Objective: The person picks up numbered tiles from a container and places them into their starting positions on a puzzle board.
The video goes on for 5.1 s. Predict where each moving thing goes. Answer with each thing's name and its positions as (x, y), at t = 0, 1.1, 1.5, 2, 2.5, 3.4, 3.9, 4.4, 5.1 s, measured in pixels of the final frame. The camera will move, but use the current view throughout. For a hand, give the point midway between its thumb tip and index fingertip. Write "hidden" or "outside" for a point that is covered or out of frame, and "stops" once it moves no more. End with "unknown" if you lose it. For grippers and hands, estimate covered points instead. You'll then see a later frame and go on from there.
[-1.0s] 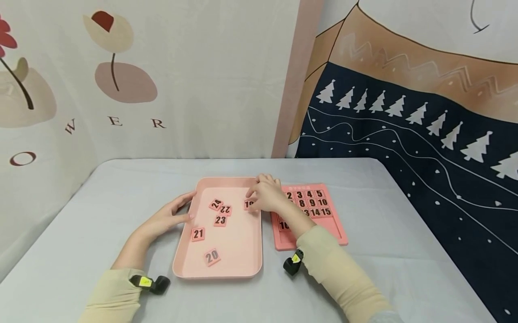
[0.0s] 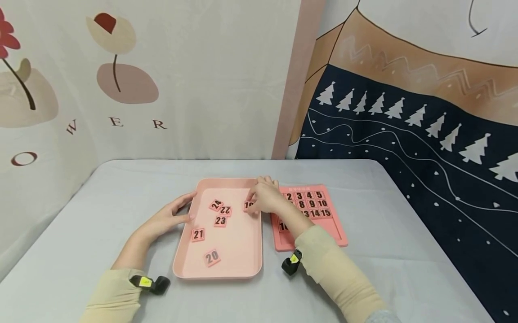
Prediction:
pink number 19 tile: (249, 206) (300, 213) (316, 218) (320, 221) stops
right hand: (240, 208) (290, 214) (307, 220) (311, 224) (310, 224) (252, 227) (212, 254) (207, 261) (212, 252)

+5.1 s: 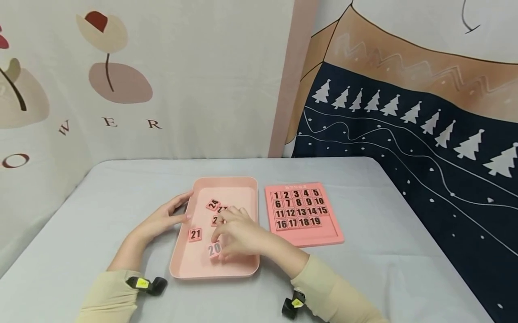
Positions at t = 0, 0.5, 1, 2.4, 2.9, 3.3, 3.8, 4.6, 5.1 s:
pink number 20 tile: (215, 249) (252, 234) (289, 223) (326, 219) stops
right hand: (208, 252) (246, 236) (284, 226) (321, 222) (317, 220) (278, 217) (220, 235) (193, 236) (191, 238)

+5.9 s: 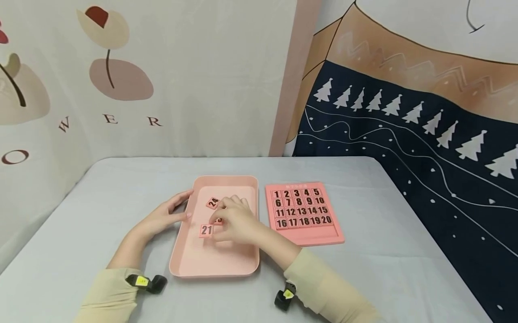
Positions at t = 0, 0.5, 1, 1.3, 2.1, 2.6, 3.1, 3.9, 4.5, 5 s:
pink number 21 tile: (206, 231) (237, 222) (263, 225) (274, 226) (285, 232) stops
right hand: (203, 233) (234, 225) (259, 227) (269, 228) (283, 234) (280, 236) (280, 235) (236, 212) (217, 208) (215, 211)

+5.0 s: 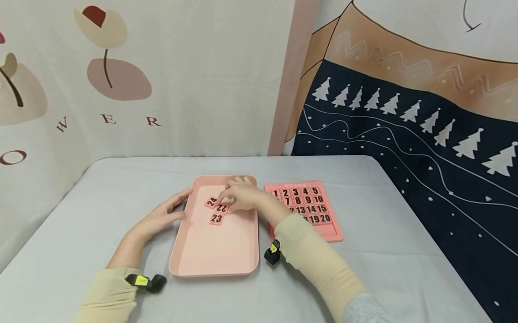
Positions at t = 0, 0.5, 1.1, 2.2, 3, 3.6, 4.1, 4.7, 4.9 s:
pink number 22 tile: (222, 209) (223, 206) (245, 204) (298, 223) (299, 231) (295, 232) stops
right hand: (214, 210) (217, 210) (241, 207) (292, 231) (293, 238) (289, 236) (243, 218) (212, 223) (211, 225)

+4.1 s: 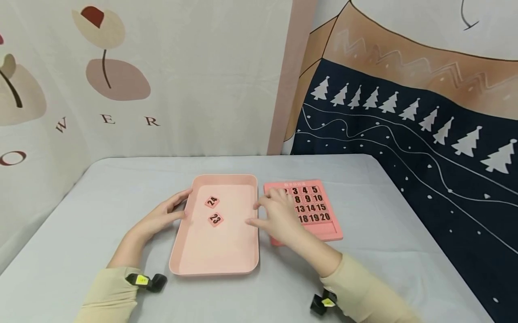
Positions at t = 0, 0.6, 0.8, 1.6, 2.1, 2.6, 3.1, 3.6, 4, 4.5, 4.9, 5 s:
pink number 23 tile: (215, 219) (215, 219) (215, 219) (220, 215) (249, 215) (280, 222) (301, 226) (307, 228) stops
right hand: (243, 217) (211, 223) (211, 224) (216, 221) (244, 219) (277, 225) (297, 228) (304, 230) (303, 231) (302, 231) (295, 229) (286, 225)

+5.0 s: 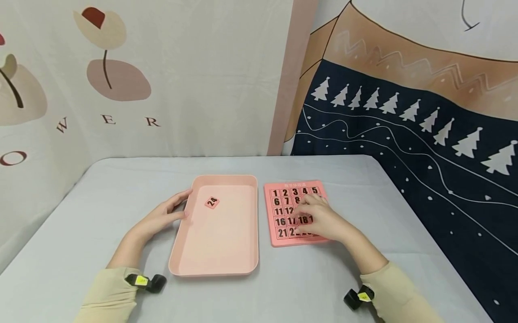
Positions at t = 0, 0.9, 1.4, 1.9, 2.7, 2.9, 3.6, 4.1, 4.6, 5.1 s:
pink number 24 tile: (212, 202) (212, 202) (211, 203) (211, 203) (215, 204) (217, 205) (235, 211) (265, 213) (297, 222) (315, 226)
right hand: (286, 226) (214, 202) (204, 202) (203, 203) (209, 205) (212, 206) (231, 213) (261, 217) (292, 225) (311, 230)

